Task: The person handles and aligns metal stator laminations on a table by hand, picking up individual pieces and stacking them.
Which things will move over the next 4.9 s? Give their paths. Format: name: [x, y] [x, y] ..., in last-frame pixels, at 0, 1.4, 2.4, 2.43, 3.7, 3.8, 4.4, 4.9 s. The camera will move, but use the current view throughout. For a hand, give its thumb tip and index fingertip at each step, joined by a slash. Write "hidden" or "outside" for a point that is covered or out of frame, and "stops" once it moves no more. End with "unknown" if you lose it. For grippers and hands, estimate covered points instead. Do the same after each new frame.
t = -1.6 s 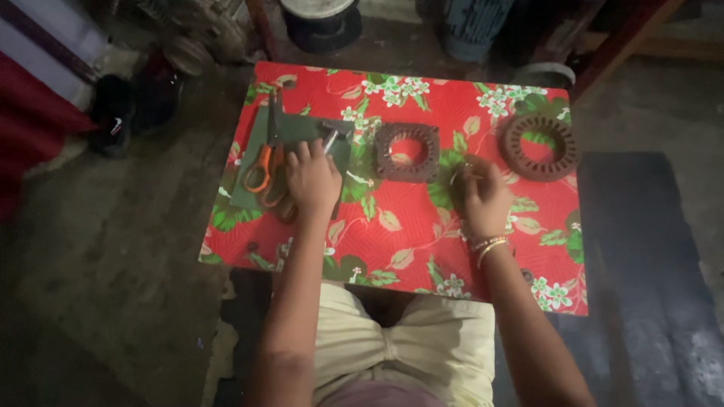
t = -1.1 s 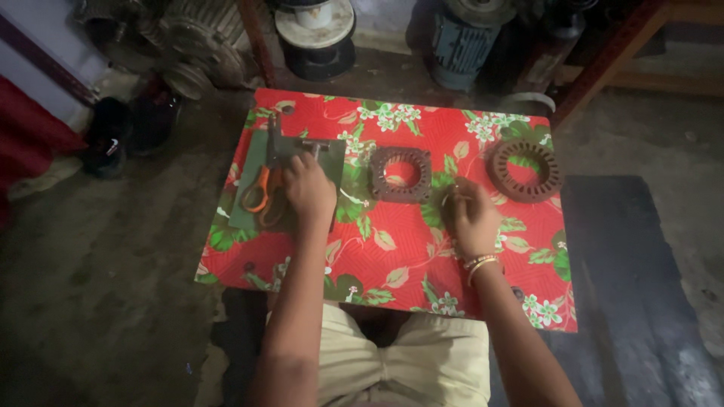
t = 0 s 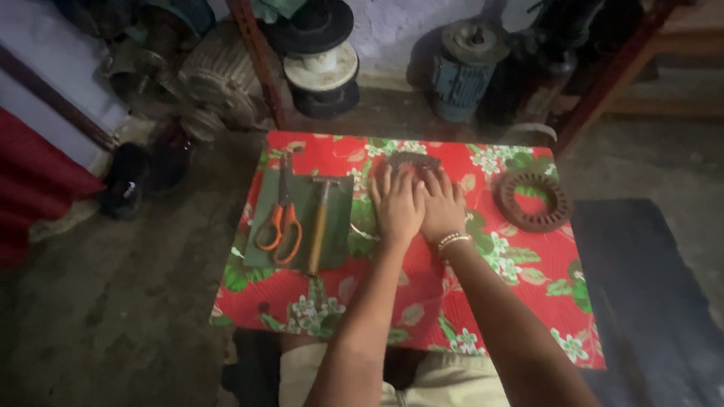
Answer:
right hand: [416, 203]/[419, 181] [418, 195]/[417, 176] [420, 192]/[431, 166] [420, 191]/[434, 165] [431, 198]/[426, 187] [431, 196]/[432, 187] [441, 194]/[434, 188] [440, 195]/[433, 191]

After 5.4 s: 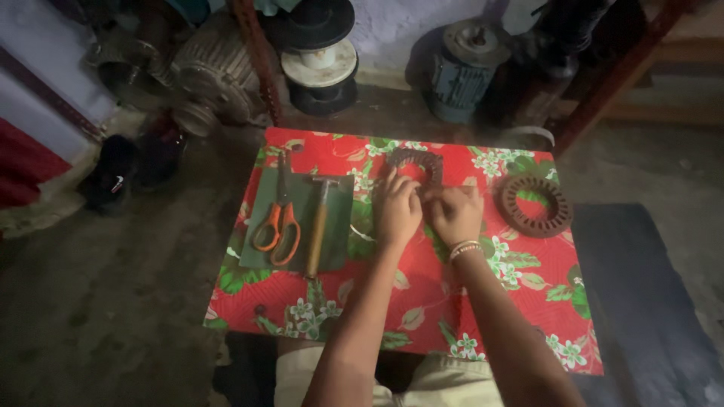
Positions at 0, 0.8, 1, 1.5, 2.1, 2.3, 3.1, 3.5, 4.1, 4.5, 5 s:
right hand: [433, 201]/[428, 199] [442, 202]/[440, 195] [442, 202]/[436, 195] [450, 195]/[448, 189] [441, 208]/[443, 197] [441, 205]/[440, 194] [437, 205]/[438, 200] [442, 203]/[445, 196] [441, 202]/[441, 196] [435, 208]/[433, 200] [438, 202]/[438, 196]

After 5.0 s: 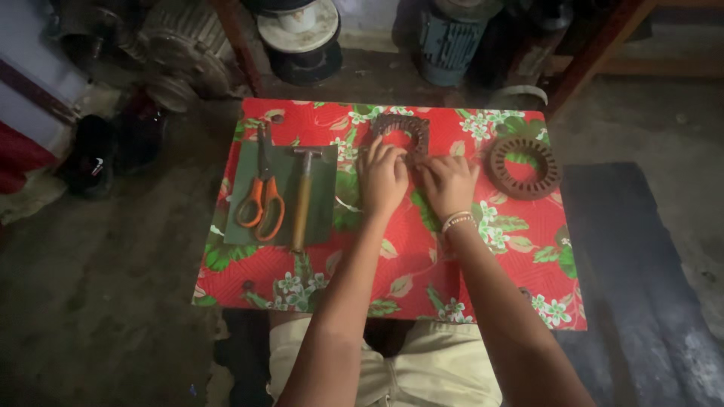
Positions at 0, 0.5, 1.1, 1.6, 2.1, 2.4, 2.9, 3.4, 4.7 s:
square metal stator core: [398, 141] [398, 140] [398, 143] [401, 171] [399, 178] [398, 179] [397, 165] stops
left hand: [399, 160]/[402, 153] [398, 160]/[402, 154] [399, 161]/[402, 154] [397, 164]/[395, 166] [385, 160]/[380, 145] [395, 164]/[387, 144] [386, 153]/[381, 138] [375, 146]/[373, 136] [387, 155]/[391, 149]
right hand: [424, 170]/[424, 163] [420, 173]/[422, 164] [423, 172]/[423, 166] [437, 162]/[439, 154] [427, 166]/[428, 160] [430, 163]/[430, 156] [428, 171]/[417, 148] [423, 178]/[416, 167] [421, 174]/[416, 164]

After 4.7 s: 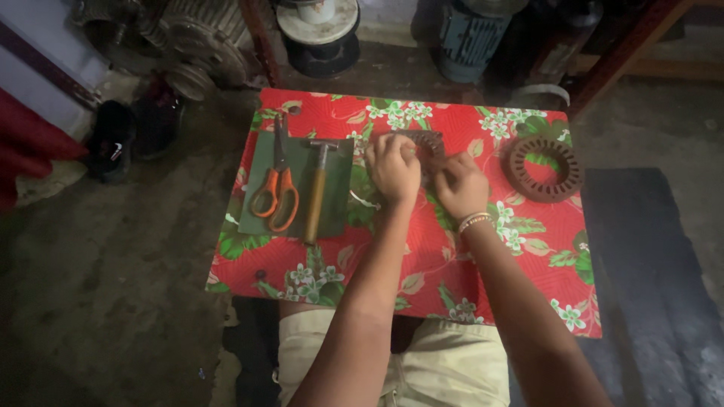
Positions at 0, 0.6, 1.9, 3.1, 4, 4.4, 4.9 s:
square metal stator core: [413, 156] [414, 158] [415, 156] [418, 158] [423, 165] [410, 161] [446, 173]
brown sandpaper strip: [433, 165] [434, 174] [441, 164] [462, 149] [461, 152] [467, 147] [452, 149]
left hand: [406, 150]/[409, 145] [408, 148]/[411, 146] [407, 146]/[411, 142] [406, 148]/[409, 139] [450, 160]/[444, 163] [365, 141]/[389, 145] [419, 171]/[427, 178]
right hand: [439, 172]/[435, 161] [433, 179]/[431, 168] [448, 166]/[450, 160] [471, 158]/[464, 159] [482, 153]/[474, 159] [483, 153]/[473, 162] [474, 158]/[473, 152]

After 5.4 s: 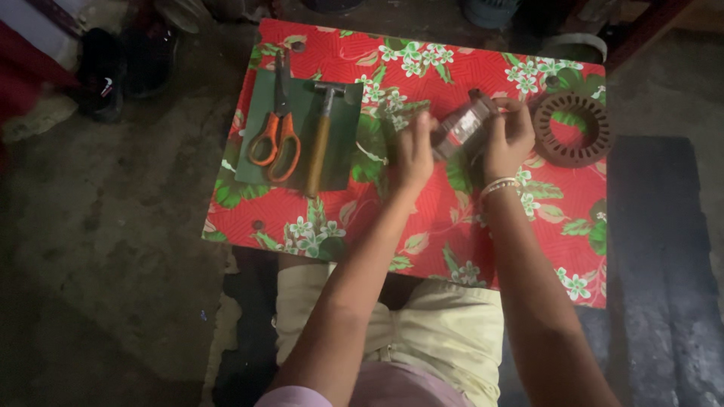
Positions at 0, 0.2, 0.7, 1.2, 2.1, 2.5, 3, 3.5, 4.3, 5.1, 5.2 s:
square metal stator core: [464, 128] [433, 115] [420, 113] [414, 114] [414, 116] [422, 131] stops
brown sandpaper strip: [476, 98] [480, 107] [477, 107] [479, 107] [480, 106] [478, 109] [480, 112] [409, 119] [405, 118] [402, 108] [402, 108]
left hand: [419, 117]/[433, 124] [394, 106]/[401, 107] [371, 101]/[395, 101] [360, 108]/[400, 106] [376, 122]/[408, 116] [413, 147]/[428, 144] [422, 136]/[387, 99] [394, 133]/[388, 91] [391, 135]/[386, 97] [383, 129]/[366, 97] [388, 132]/[368, 100]
right hand: [496, 114]/[497, 106] [495, 112]/[498, 106] [479, 119]/[493, 105] [478, 116]/[492, 114] [482, 115]/[493, 113] [483, 113]/[492, 113] [490, 114]/[492, 112] [418, 129]/[425, 112] [419, 132]/[416, 119] [415, 100]/[413, 100] [414, 102]/[413, 102]

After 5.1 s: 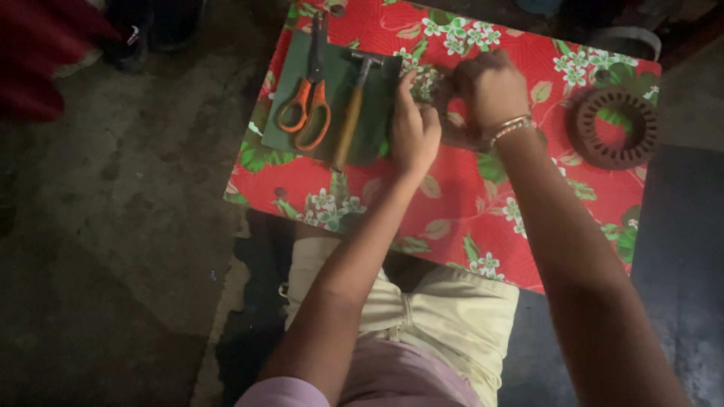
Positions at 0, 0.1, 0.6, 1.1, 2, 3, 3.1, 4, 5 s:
square metal stator core: [467, 111] [468, 111] [465, 108] [465, 110] [470, 113] [473, 106] [472, 106] [477, 124] [483, 125]
brown sandpaper strip: [447, 86] [447, 86] hidden hidden hidden [488, 107] [482, 106] [459, 123] [500, 102]
left hand: [423, 106]/[412, 68] [428, 109]/[413, 72] [412, 103]/[391, 72] [420, 114]/[381, 72] [424, 116]/[391, 70] [478, 126]/[439, 69] [478, 130]/[441, 69] [477, 143]/[450, 61] [478, 144]/[456, 64]
right hand: [462, 79]/[459, 78] [461, 80]/[459, 80] [438, 126]/[442, 95] [440, 124]/[440, 109] [442, 121]/[447, 110] [501, 96]/[490, 86] [495, 98]/[483, 88] [486, 117]/[471, 110] [492, 99]/[490, 92]

